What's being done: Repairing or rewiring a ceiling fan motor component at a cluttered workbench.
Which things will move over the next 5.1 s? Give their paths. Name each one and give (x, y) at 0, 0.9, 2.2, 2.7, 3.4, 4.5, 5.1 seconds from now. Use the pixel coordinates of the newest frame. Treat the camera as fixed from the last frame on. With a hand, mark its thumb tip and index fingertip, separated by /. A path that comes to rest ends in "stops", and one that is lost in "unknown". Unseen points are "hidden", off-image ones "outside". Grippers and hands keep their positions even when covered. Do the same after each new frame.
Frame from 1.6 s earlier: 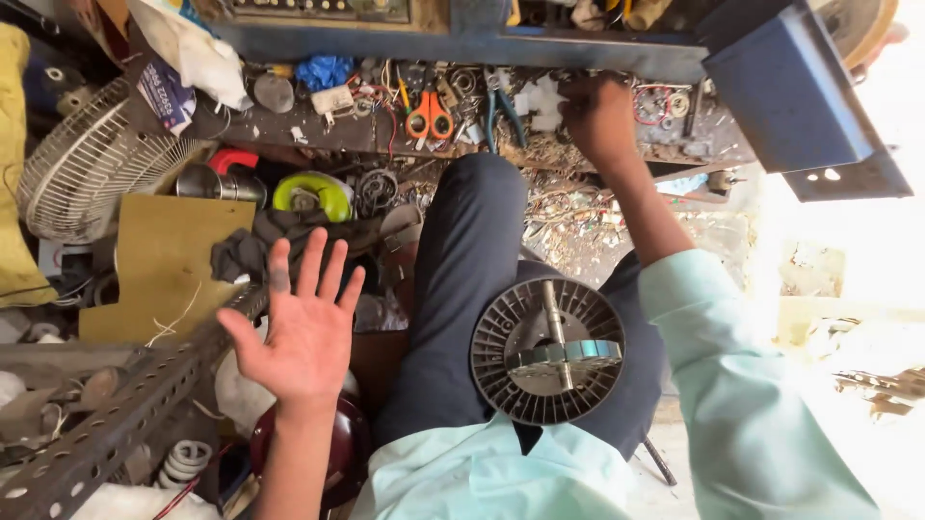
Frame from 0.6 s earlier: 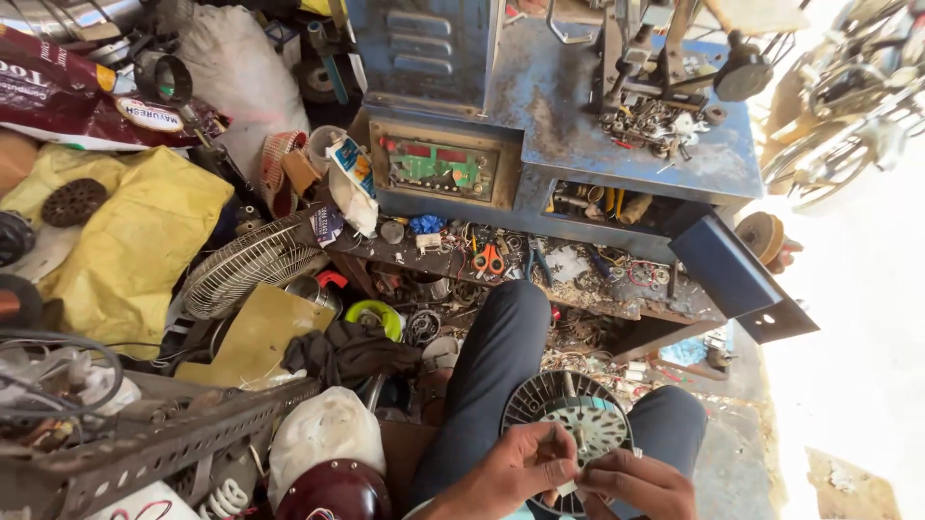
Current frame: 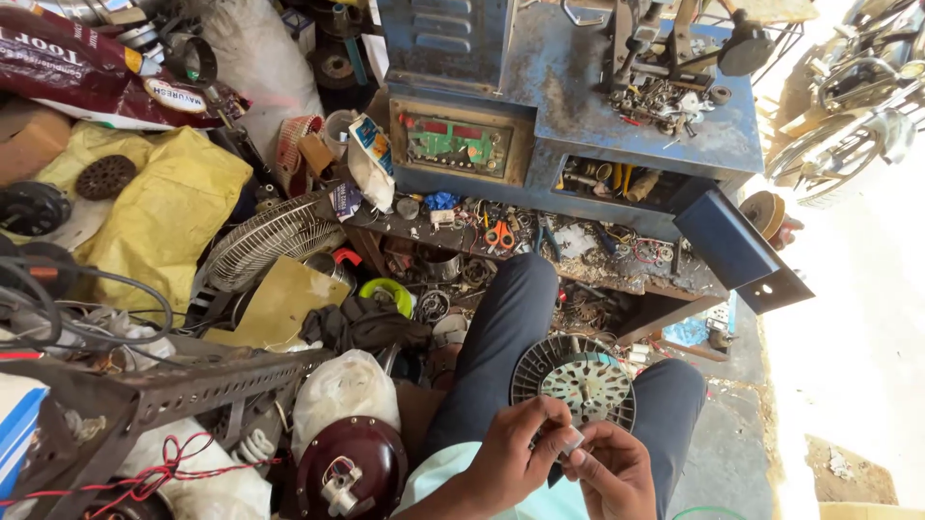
small white insulation paper piece: (572, 442) (574, 465) (550, 441) (544, 441) (554, 446) (597, 397) (593, 383)
left hand: (576, 431)/(561, 423) (570, 461)/(565, 456) (546, 448)/(533, 448) (540, 444)/(530, 447) (556, 453)/(555, 441) (577, 379)/(580, 356) (583, 365)/(588, 343)
right hand: (578, 454)/(578, 440) (575, 469)/(581, 466) (563, 451)/(564, 450) (550, 454)/(552, 451) (556, 462)/(563, 448) (593, 405)/(605, 401) (595, 386)/(612, 384)

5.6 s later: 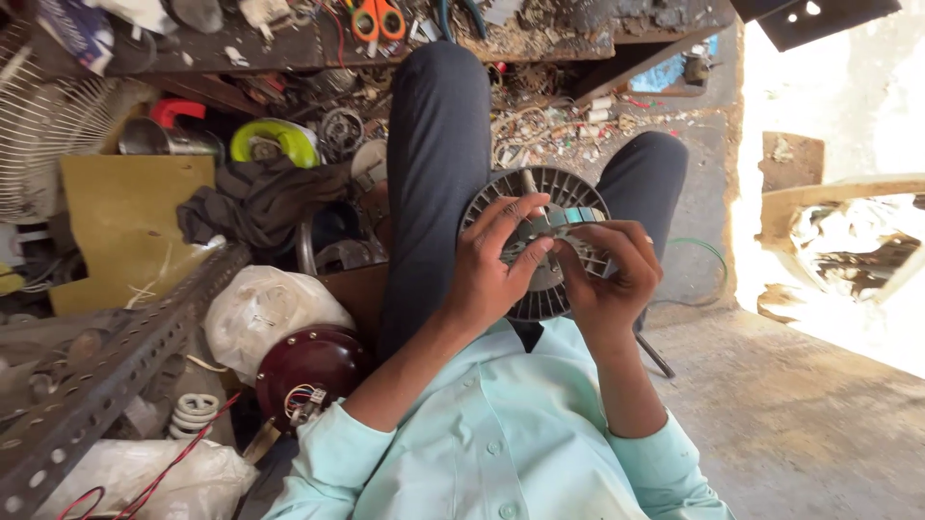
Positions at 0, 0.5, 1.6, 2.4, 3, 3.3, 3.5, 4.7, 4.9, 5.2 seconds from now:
teal-rimmed metal fan stator with shaft: (549, 231) (547, 232) (552, 231) (551, 235) (548, 229) (544, 228) (541, 226) (536, 246) (543, 254) (551, 269)
left hand: (551, 241)/(544, 193) (535, 238)/(528, 181) (534, 242)/(519, 180) (555, 244)/(521, 178) (525, 231)/(505, 177) (525, 231)/(507, 171) (522, 235)/(510, 184) (519, 245)/(521, 210) (519, 257)/(514, 204) (508, 252)/(506, 203)
right hand: (556, 241)/(572, 233) (550, 242)/(582, 224) (564, 242)/(591, 228) (562, 242)/(595, 230) (561, 240)/(595, 230) (557, 241)/(592, 227) (554, 238)/(591, 225) (540, 243)/(601, 234) (544, 258)/(611, 238) (570, 273)/(619, 265)

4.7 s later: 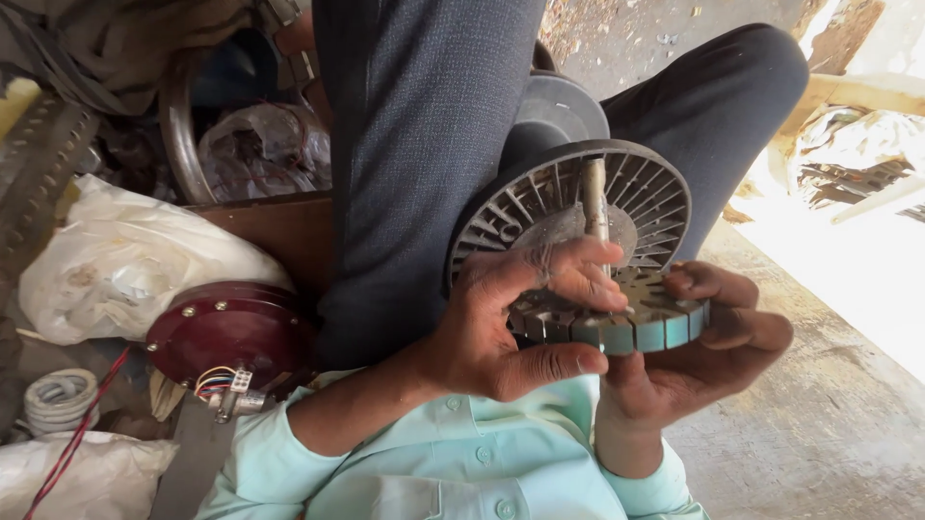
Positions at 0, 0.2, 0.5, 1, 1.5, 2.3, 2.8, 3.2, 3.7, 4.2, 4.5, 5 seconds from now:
teal-rimmed metal fan stator with shaft: (607, 318) (613, 329) (612, 341) (604, 314) (623, 353) (621, 411) stops
small white insulation paper piece: hidden hidden hidden hidden hidden hidden hidden outside outside outside outside (492, 519)
left hand: (600, 366)/(606, 262) (594, 386)/(595, 242) (575, 373)/(579, 234) (592, 367)/(590, 273) (601, 410)/(591, 257) (299, 415)/(249, 346) (338, 487)/(360, 457) outside outside outside outside (473, 470)/(472, 474)
right hand: (625, 337)/(722, 327) (619, 353)/(732, 333) (642, 360)/(716, 359) (630, 349)/(732, 331) (761, 337)/(781, 296) outside outside outside outside outside (533, 519)/outside outside

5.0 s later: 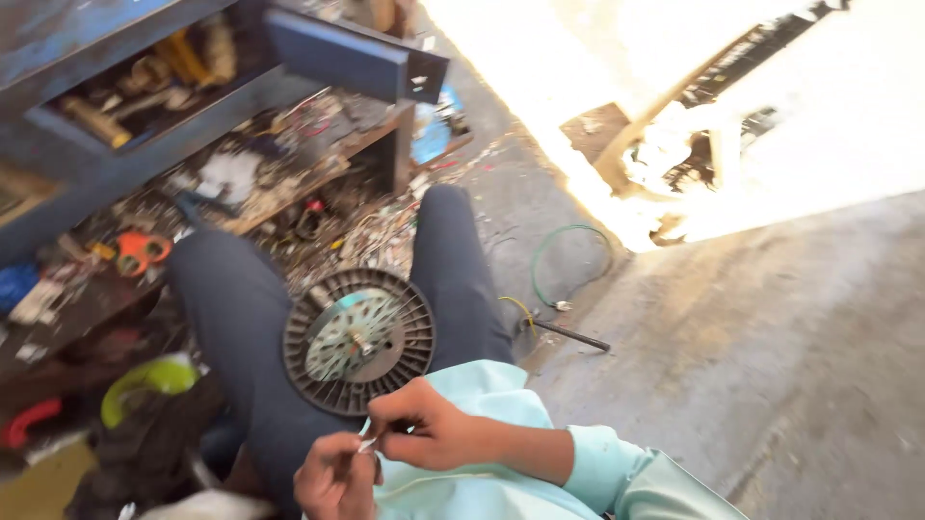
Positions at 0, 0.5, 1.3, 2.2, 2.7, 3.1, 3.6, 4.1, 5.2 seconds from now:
teal-rimmed metal fan stator with shaft: (351, 334) (351, 334) (351, 334) (362, 306) (359, 311) (355, 311) (381, 348) (381, 340) (366, 319)
small white insulation paper piece: (367, 443) (377, 424) (364, 411) (356, 317) (363, 313) (362, 316) (362, 320) (361, 323) hidden
left hand: (370, 443)/(368, 444) (376, 424)/(368, 434) (364, 409)/(356, 423) (332, 318)/(325, 295) (353, 319)/(319, 296) (349, 316)/(316, 295) (374, 356)/(311, 344) (363, 349)/(309, 333) (355, 324)/(301, 306)
right hand: (384, 443)/(386, 441) (382, 434)/(392, 438) (365, 422)/(361, 405) (361, 315)/(374, 307) (370, 312)/(373, 302) (362, 309)/(368, 274) (386, 339)/(385, 310) (388, 337)/(398, 307) (255, 194)/(239, 186)

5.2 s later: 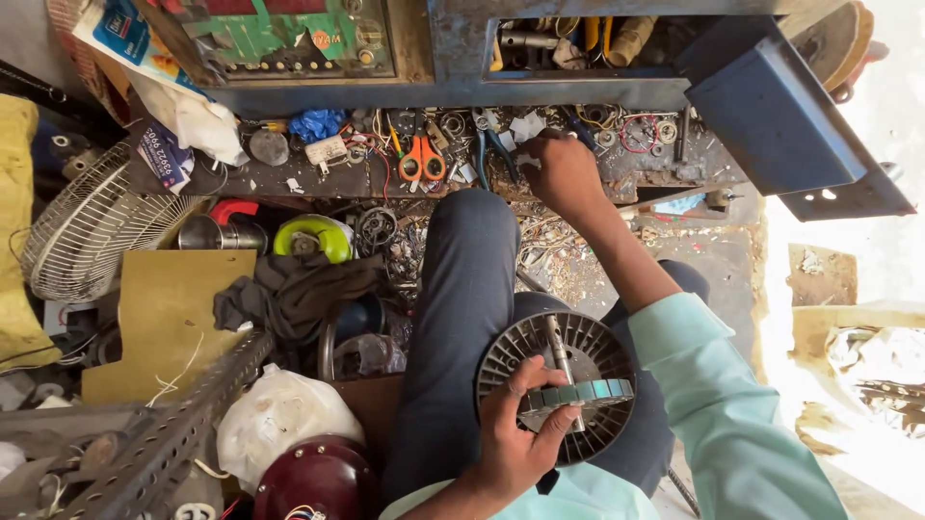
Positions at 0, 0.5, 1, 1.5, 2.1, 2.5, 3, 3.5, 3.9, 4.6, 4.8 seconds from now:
small white insulation paper piece: hidden hidden hidden outside outside (527, 518) (544, 513) (599, 420) (577, 410) (565, 387) (561, 380)
left hand: (575, 409)/(539, 354) (583, 408)/(558, 347) (507, 429)/(506, 426) outside outside outside (535, 512)/outside (587, 424)/(597, 396) (560, 416)/(567, 391) (558, 399)/(535, 341) (555, 410)/(536, 347)
right hand: (525, 168)/(518, 151) (527, 157)/(527, 147) (645, 311)/(645, 308) outside outside (540, 515)/outside outside (596, 427)/(616, 425) (581, 417)/(599, 421) (570, 399)/(612, 396) (570, 398)/(612, 382)

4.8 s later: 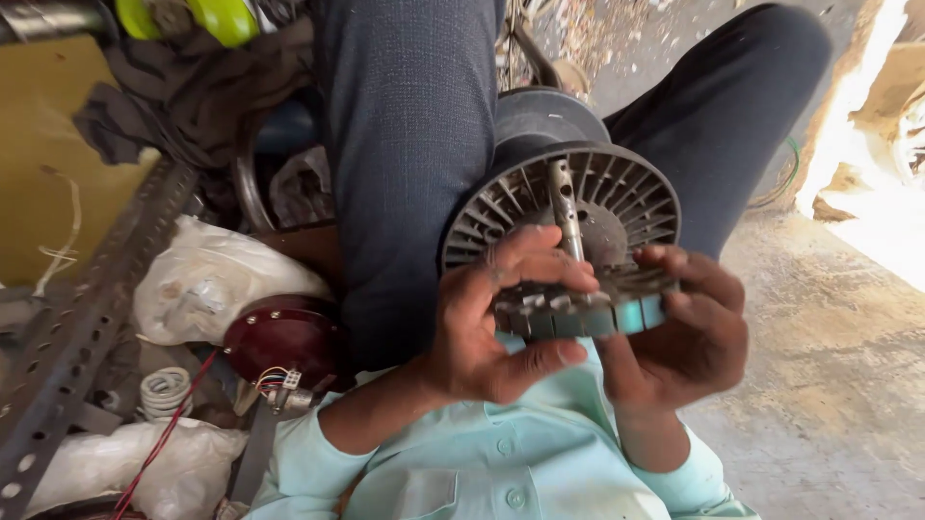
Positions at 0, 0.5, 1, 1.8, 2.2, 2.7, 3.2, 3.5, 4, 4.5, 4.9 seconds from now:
teal-rimmed metal fan stator with shaft: (584, 303) (583, 319) (580, 304) (558, 328) stops
small white insulation paper piece: hidden hidden hidden hidden hidden (550, 462) (499, 427) (543, 485) (541, 476) (506, 465) (542, 495)
left hand: (578, 358)/(551, 243) (571, 365)/(549, 246) (579, 356)/(563, 246) (332, 398)/(283, 322) (278, 329)/(244, 284) (533, 455)/(536, 426) outside/(485, 494) outside outside (508, 500)/(498, 499) outside
right hand: (600, 316)/(677, 300) (615, 330)/(683, 321) (650, 352)/(680, 302) outside outside (566, 483)/(583, 508) (523, 385)/(519, 375) (552, 435)/(551, 429) (547, 429)/(568, 437) (526, 444)/(541, 448) (548, 464)/(559, 475)

